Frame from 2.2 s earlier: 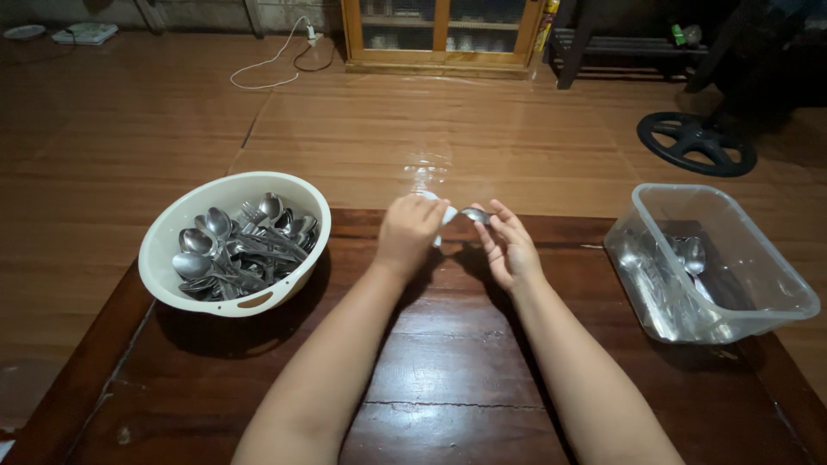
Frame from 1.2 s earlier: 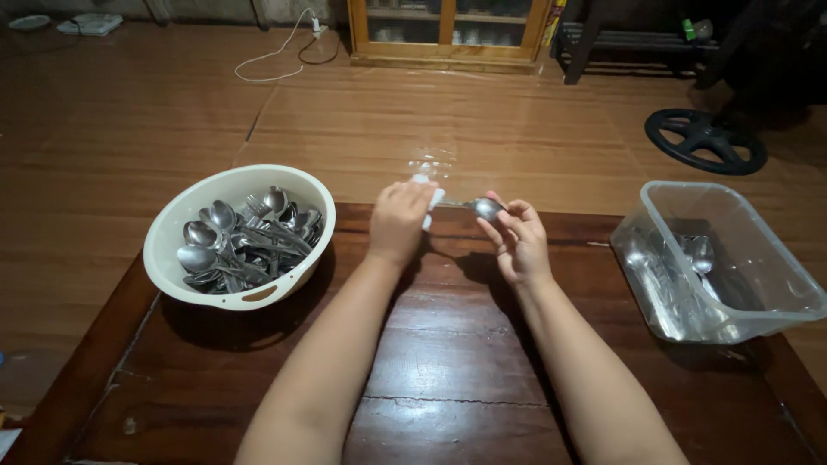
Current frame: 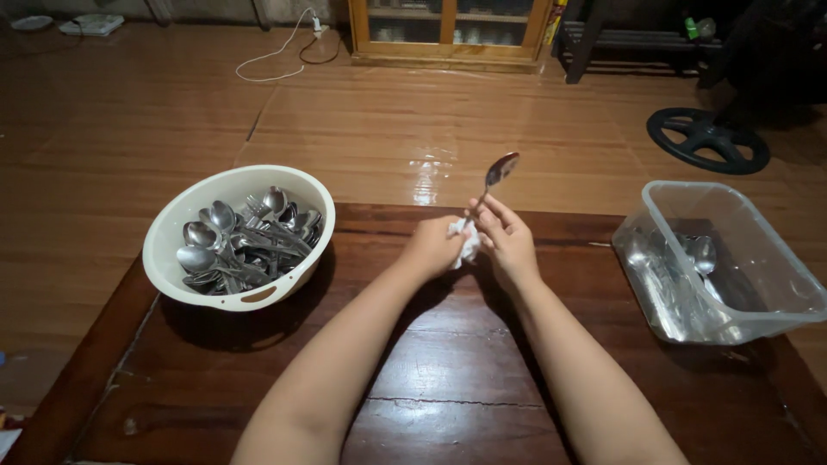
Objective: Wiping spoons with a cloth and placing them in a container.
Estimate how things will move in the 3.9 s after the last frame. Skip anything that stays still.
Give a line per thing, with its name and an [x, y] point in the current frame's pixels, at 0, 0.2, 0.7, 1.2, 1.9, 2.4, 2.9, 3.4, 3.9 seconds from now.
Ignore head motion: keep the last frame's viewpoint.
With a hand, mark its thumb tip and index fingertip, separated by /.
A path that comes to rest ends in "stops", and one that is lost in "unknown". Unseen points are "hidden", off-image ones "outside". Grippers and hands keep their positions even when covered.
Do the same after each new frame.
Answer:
white wiping cloth: [465, 240] [476, 257] [441, 178] [459, 207] [436, 193] [432, 196] [436, 195] [440, 217] [458, 219]
metal spoon: [485, 194] [503, 202] [470, 218] [473, 222] [458, 225] [457, 225] [458, 225] [472, 218] [643, 137]
left hand: [465, 237]/[466, 229] [479, 256]/[477, 251] [439, 198]/[449, 182] [460, 227]/[468, 220] [451, 210]/[443, 184] [445, 193]/[441, 192] [438, 195]/[438, 194] [464, 213]/[443, 207] [467, 219]/[459, 216]
right hand: [487, 213]/[488, 195] [499, 207]/[496, 192] [474, 229]/[471, 219] [478, 232]/[474, 226] [464, 237]/[460, 228] [463, 238]/[459, 228] [466, 237]/[461, 229] [475, 228]/[477, 220] [632, 159]/[636, 142]

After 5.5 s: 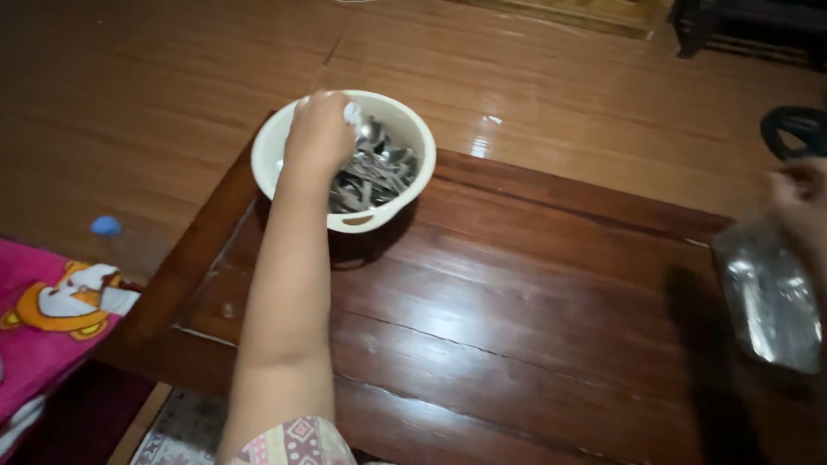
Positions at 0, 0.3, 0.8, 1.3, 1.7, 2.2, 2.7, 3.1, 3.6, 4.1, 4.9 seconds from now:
white wiping cloth: [351, 116] [334, 139] [341, 151] [344, 121] [522, 194] [540, 157] [557, 162] [554, 171] [552, 188] [583, 194] [575, 171]
metal spoon: hidden hidden [357, 140] [440, 119] [577, 210] [583, 190] [604, 188] [602, 192] [601, 188] [594, 198] [564, 174]
left hand: [352, 122]/[351, 114] [330, 141]/[331, 133] [325, 142]/[336, 134] [343, 122]/[351, 103] [531, 201]/[538, 183] [546, 162]/[549, 151] [564, 176]/[578, 161] [572, 185]/[584, 171] [559, 173]/[558, 166] [583, 189]/[594, 183] [590, 175]/[584, 170]
right hand: [740, 169]/[748, 161] [466, 164]/[457, 147] [350, 176]/[360, 160] [460, 142]/[462, 129] [602, 208]/[625, 172] [642, 196]/[610, 184] [639, 198]/[617, 188] [641, 199]/[616, 190] [658, 193]/[624, 185] [626, 200]/[602, 192] [603, 196]/[588, 181]

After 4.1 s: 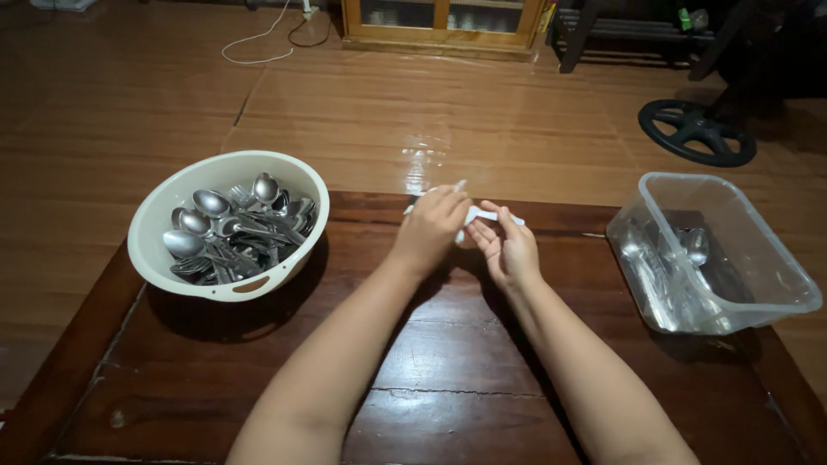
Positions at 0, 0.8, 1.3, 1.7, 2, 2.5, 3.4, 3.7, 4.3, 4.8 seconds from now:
white wiping cloth: [463, 213] [447, 195] [443, 187] [454, 200] [430, 201] [427, 199] [453, 220] [443, 190] [443, 194] [436, 197]
metal spoon: [478, 213] [443, 198] [453, 194] [448, 204] [452, 196] [448, 201] [518, 201] [457, 227] [460, 224] [450, 220]
left hand: [462, 209]/[469, 201] [461, 196]/[455, 192] [433, 194]/[441, 176] [442, 200]/[449, 186] [432, 187]/[433, 186] [433, 188]/[435, 184] [449, 215]/[447, 204] [445, 211]/[455, 194] [438, 223]/[454, 208] [436, 192]/[437, 177]
right hand: [508, 207]/[488, 205] [484, 209]/[472, 198] [499, 207]/[491, 203] [493, 209]/[486, 200] [501, 204]/[492, 191] [502, 210]/[497, 196] [513, 203]/[494, 202] [458, 234]/[451, 235] [466, 233]/[460, 240] [457, 233]/[452, 239]

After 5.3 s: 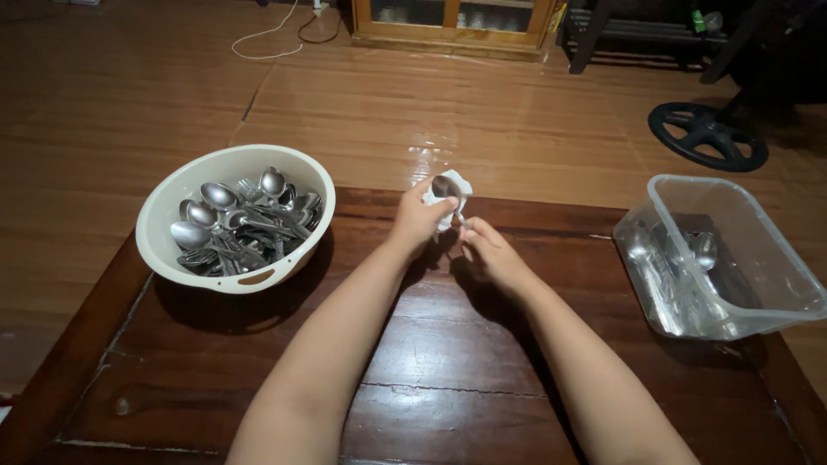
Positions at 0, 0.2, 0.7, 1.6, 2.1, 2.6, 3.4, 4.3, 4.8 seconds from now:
white wiping cloth: [447, 198] [450, 209] [435, 198] [434, 196] [401, 183] [552, 221] [642, 238] [237, 195] [214, 164]
metal spoon: [459, 217] [461, 214] [455, 212] [455, 216] [522, 186] [746, 204] [695, 260] hidden hidden
left hand: [463, 203]/[451, 190] [464, 195]/[456, 186] [452, 189]/[445, 187] [451, 199]/[442, 187] [394, 172]/[396, 171] [542, 227]/[568, 209] [630, 245]/[647, 229] [223, 186]/[228, 183] [227, 177]/[215, 159]
right hand: [469, 229]/[461, 234] [470, 227]/[462, 230] [465, 228]/[456, 230] [465, 231]/[455, 234] [525, 204]/[513, 197] [714, 239]/[719, 227] [688, 268]/[694, 263] [312, 198]/[319, 192] [326, 129]/[334, 123]

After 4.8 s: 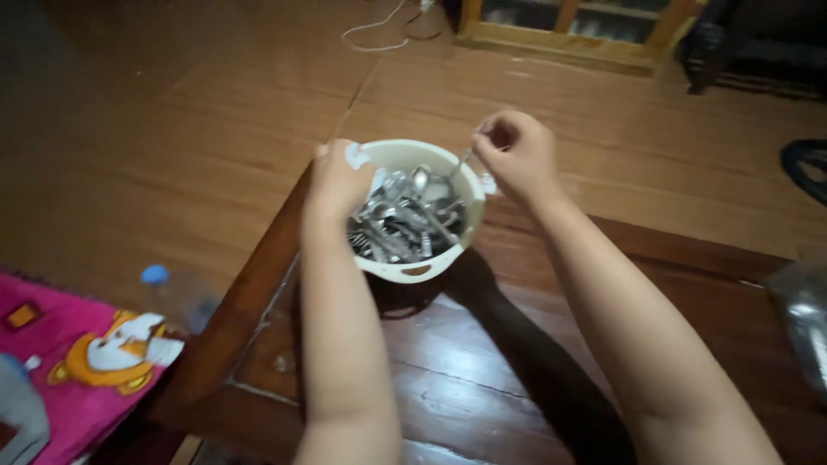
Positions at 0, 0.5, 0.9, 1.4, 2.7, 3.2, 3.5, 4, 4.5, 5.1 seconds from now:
white wiping cloth: [358, 158] [565, 201] [552, 217] [567, 198] [545, 200] [579, 216] [610, 223] [602, 229] [584, 210] [562, 189]
metal spoon: [463, 160] [637, 230] [626, 233] [635, 230] [624, 222] [607, 226] [628, 234] [628, 226] [585, 193] [589, 215]
left hand: [369, 171]/[358, 152] [553, 190]/[583, 170] [562, 208]/[552, 198] [568, 197]/[552, 185] [545, 192]/[548, 182] [582, 221]/[590, 216] [611, 238]/[626, 226] [599, 216]/[602, 209] [616, 241]/[634, 231] [559, 202]/[568, 194]
right hand: [475, 139]/[483, 134] [691, 217]/[688, 227] [677, 238]/[677, 248] [684, 247]/[669, 236] [681, 229]/[653, 222] [660, 231]/[637, 230] [654, 233]/[636, 228] [664, 228]/[644, 224] [627, 230]/[617, 215] [624, 234]/[619, 225]

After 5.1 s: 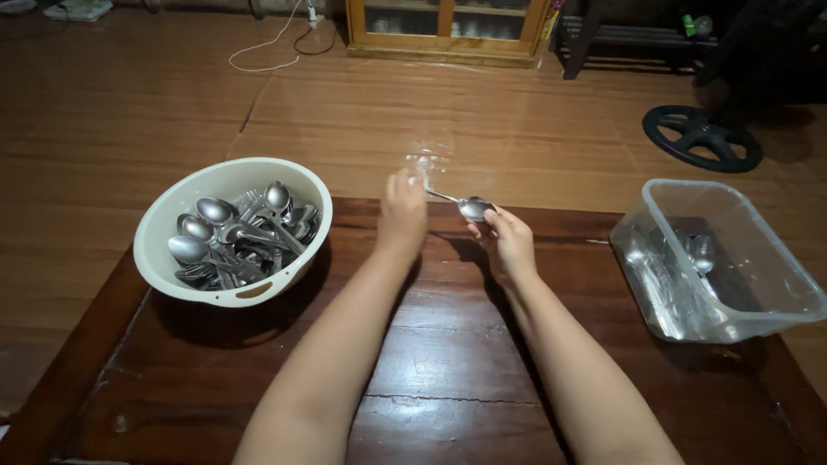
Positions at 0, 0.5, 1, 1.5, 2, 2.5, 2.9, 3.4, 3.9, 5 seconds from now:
white wiping cloth: [420, 178] [427, 191] [443, 208] [431, 198] [443, 202] [462, 224] [443, 201] [459, 205] [464, 226] [422, 199]
metal spoon: [452, 199] [451, 202] [455, 207] [454, 205] [465, 207] [492, 201] [500, 196] [469, 224] [471, 231] [456, 222]
left hand: [420, 192]/[426, 183] [429, 192]/[434, 184] [445, 200]/[448, 200] [427, 205]/[431, 195] [440, 205]/[440, 203] [472, 233]/[466, 221] [451, 209]/[450, 195] [458, 215]/[457, 207] [450, 223]/[464, 218] [454, 213]/[443, 195]
right hand: [488, 212]/[485, 204] [494, 211]/[490, 197] [495, 210]/[495, 194] [500, 212]/[499, 196] [515, 210]/[513, 195] [483, 208]/[474, 204] [495, 211]/[482, 209] [472, 231]/[468, 229] [472, 236]/[467, 237] [465, 236]/[457, 233]

